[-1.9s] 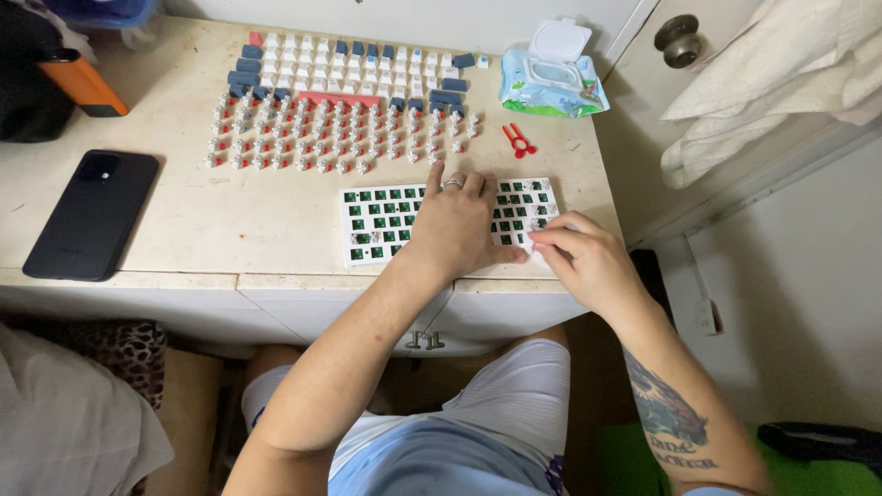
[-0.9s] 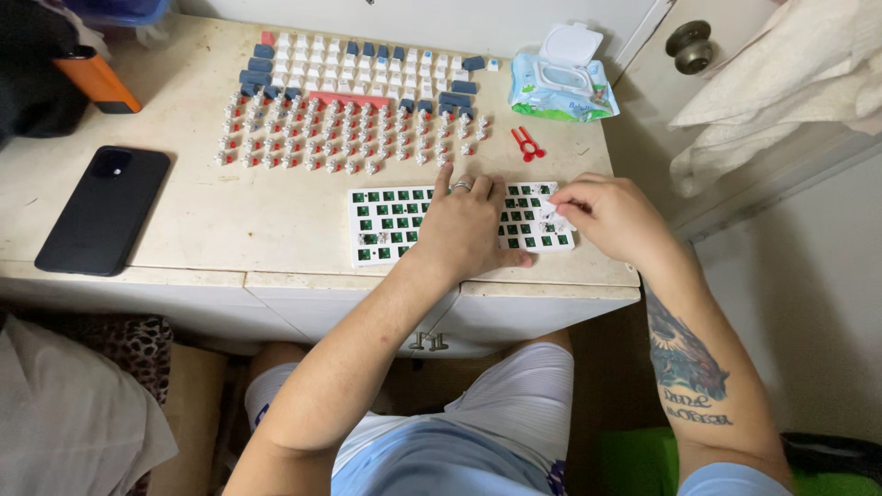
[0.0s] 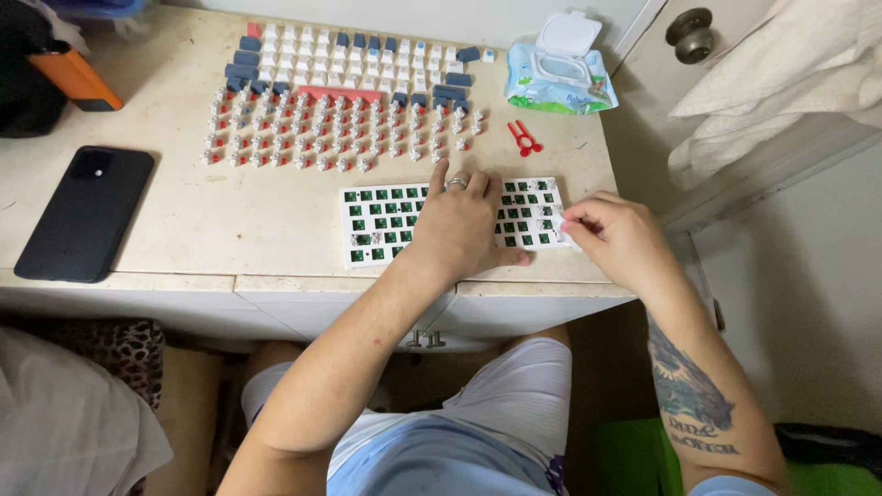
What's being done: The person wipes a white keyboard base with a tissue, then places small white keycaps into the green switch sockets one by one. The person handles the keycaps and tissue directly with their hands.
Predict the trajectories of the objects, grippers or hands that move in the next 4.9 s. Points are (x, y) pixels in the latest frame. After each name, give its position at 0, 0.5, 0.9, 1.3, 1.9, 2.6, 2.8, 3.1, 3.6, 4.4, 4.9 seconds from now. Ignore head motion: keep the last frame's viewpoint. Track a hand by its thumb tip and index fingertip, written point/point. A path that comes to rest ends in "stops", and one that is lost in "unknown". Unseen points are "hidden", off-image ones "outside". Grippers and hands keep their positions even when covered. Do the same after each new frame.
small white tissue: (562, 226) (528, 231) (551, 254) (532, 242) (567, 254) (566, 244) (568, 226) (563, 224) (550, 202) (525, 182) (509, 188)
left hand: (526, 269)/(489, 176) (527, 268)/(490, 177) (528, 269)/(491, 176) (527, 269)/(490, 178) (532, 268)/(492, 178) (532, 268)/(491, 176) (530, 269)/(489, 180) (529, 271)/(490, 177) (529, 272)/(492, 179) (524, 270)/(491, 151) (528, 271)/(482, 148)
right hand: (565, 226)/(566, 218) (534, 233)/(532, 227) (562, 252)/(556, 244) (542, 247)/(538, 235) (571, 253)/(567, 243) (571, 241)/(570, 236) (576, 225)/(573, 217) (567, 232)/(568, 222) (557, 200)/(555, 195) (534, 176)/(527, 173) (520, 185)/(514, 179)

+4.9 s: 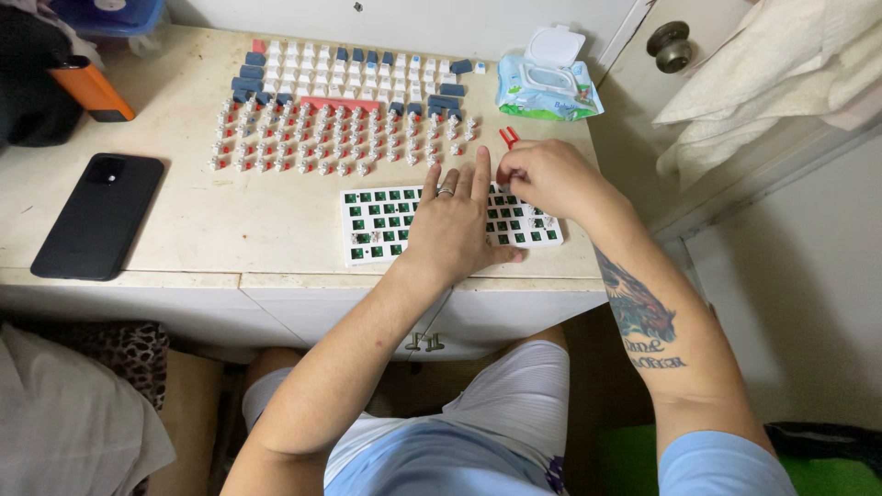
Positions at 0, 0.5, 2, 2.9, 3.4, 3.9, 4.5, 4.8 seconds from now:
small white tissue: (503, 187) (546, 185) (508, 247) (535, 210) (480, 242) (500, 229) (488, 228) (485, 223)
left hand: (522, 265)/(477, 148) (521, 266)/(482, 149) outside (422, 250)/(391, 178) (425, 267)/(390, 172) stops
right hand: (513, 184)/(508, 178) (551, 189)/(548, 176) (515, 244)/(512, 234) (541, 219)/(544, 210) (488, 255)/(482, 243) (503, 235)/(506, 222) (490, 228)/(487, 213) (483, 226)/(479, 215)

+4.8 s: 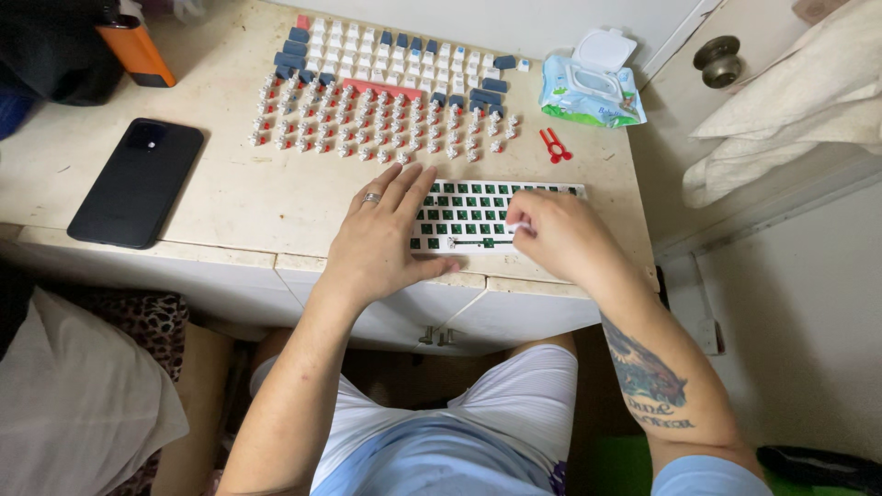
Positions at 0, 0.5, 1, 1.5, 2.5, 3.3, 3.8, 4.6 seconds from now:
small white tissue: (520, 227) (518, 221) (516, 234) (482, 223) (444, 250) (434, 256) (440, 259) (479, 247)
left hand: (456, 269)/(428, 166) (454, 269)/(426, 168) (457, 267)/(427, 166) (456, 269)/(412, 154) (441, 270)/(411, 153) (431, 269)/(417, 156) stops
right hand: (517, 230)/(514, 219) (535, 237)/(522, 230) (517, 237)/(515, 230) (493, 240)/(485, 233) (452, 247)/(445, 243) (441, 259)/(434, 249) (445, 262)/(437, 251) (487, 256)/(480, 247)

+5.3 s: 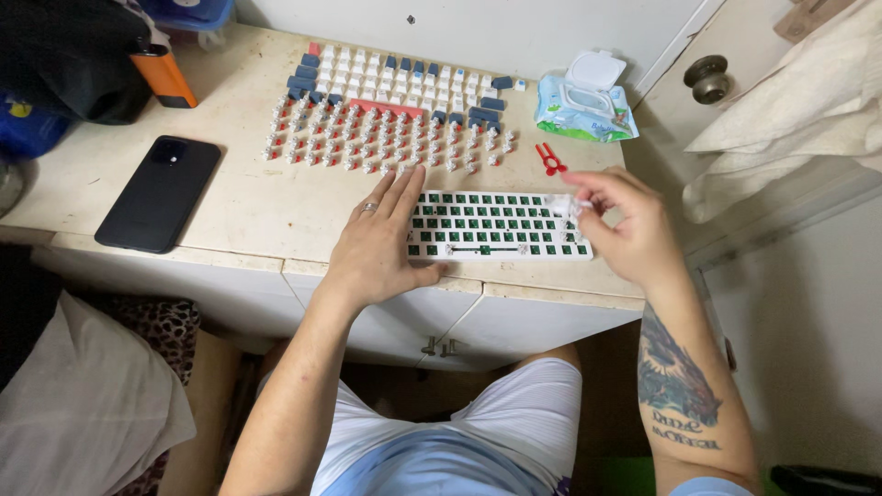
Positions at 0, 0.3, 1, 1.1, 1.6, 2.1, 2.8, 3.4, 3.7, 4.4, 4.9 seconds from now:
small white tissue: (577, 211) (531, 186) (522, 168) (517, 176) (444, 199) (389, 206) (458, 208) (520, 207) (547, 210) (561, 193) (558, 193)
left hand: (445, 273)/(415, 167) (439, 260)/(400, 162) (352, 206)/(334, 156) (355, 206)/(336, 154) (400, 273)/(372, 178) (401, 281)/(370, 172) (402, 274)/(372, 164) (406, 273)/(369, 166) stops
right hand: (580, 210)/(569, 182) (540, 190)/(533, 174) (517, 166)/(532, 165) (509, 178)/(523, 173) (458, 209)/(443, 204) (399, 211)/(395, 209) (481, 219)/(464, 214) (540, 215)/(528, 209) (565, 217)/(553, 214) (571, 190)/(552, 182) (557, 192)/(556, 184)

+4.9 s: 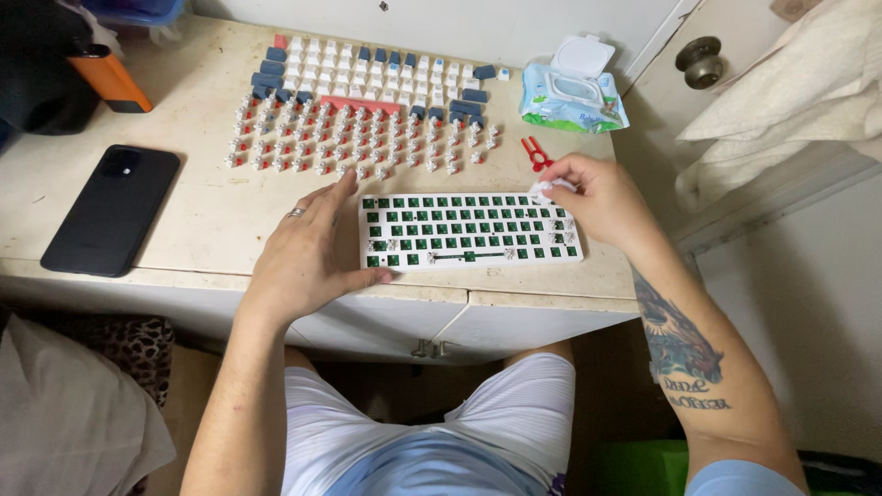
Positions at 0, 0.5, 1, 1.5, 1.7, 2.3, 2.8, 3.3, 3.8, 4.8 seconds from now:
small white tissue: (546, 192) (528, 205) (553, 212) (564, 215) (560, 213) (570, 216) (571, 215) (581, 221) (577, 207) (568, 166)
right hand: (544, 190)/(543, 182) (537, 209)/(530, 206) (562, 220)/(551, 215) (561, 219)/(551, 214) (557, 218)/(551, 210) (569, 219)/(564, 210) (562, 223)/(563, 215) (582, 229)/(573, 221) (577, 211)/(573, 202) (572, 170)/(567, 158)

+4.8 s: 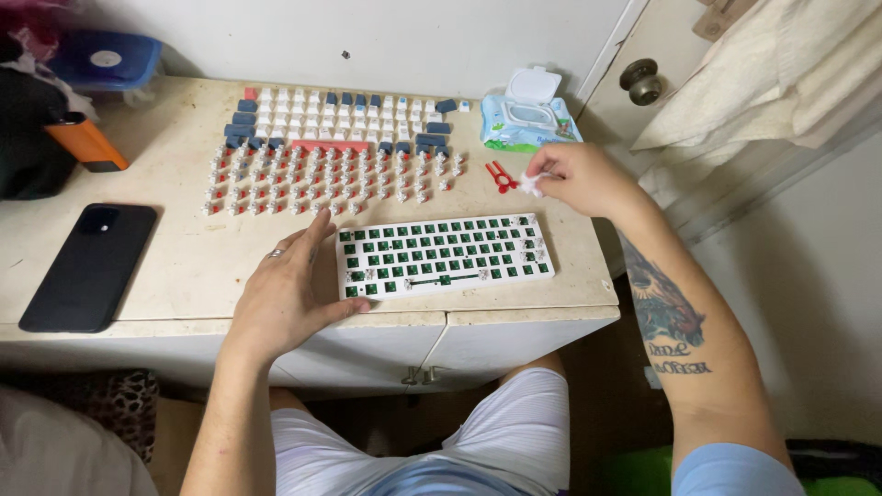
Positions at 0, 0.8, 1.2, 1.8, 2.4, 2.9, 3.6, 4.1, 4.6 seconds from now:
small white tissue: (531, 183) (519, 211) (496, 212) (403, 222) (329, 233) (322, 228) (336, 220) (330, 257) (336, 230)
left hand: (369, 311)/(319, 206) (371, 310)/(323, 208) (370, 311)/(322, 210) (363, 315)/(304, 205) (364, 322)/(271, 197) (319, 272)/(288, 227) (344, 301)/(282, 218) (365, 326)/(266, 200) (363, 327)/(266, 200)
right hand: (534, 187)/(529, 176) (521, 212)/(520, 208) (500, 215)/(501, 210) (408, 225)/(410, 218) (329, 232)/(332, 225) (338, 218)/(324, 213) (338, 220)/(330, 210) (335, 251)/(333, 252) (344, 226)/(340, 225)

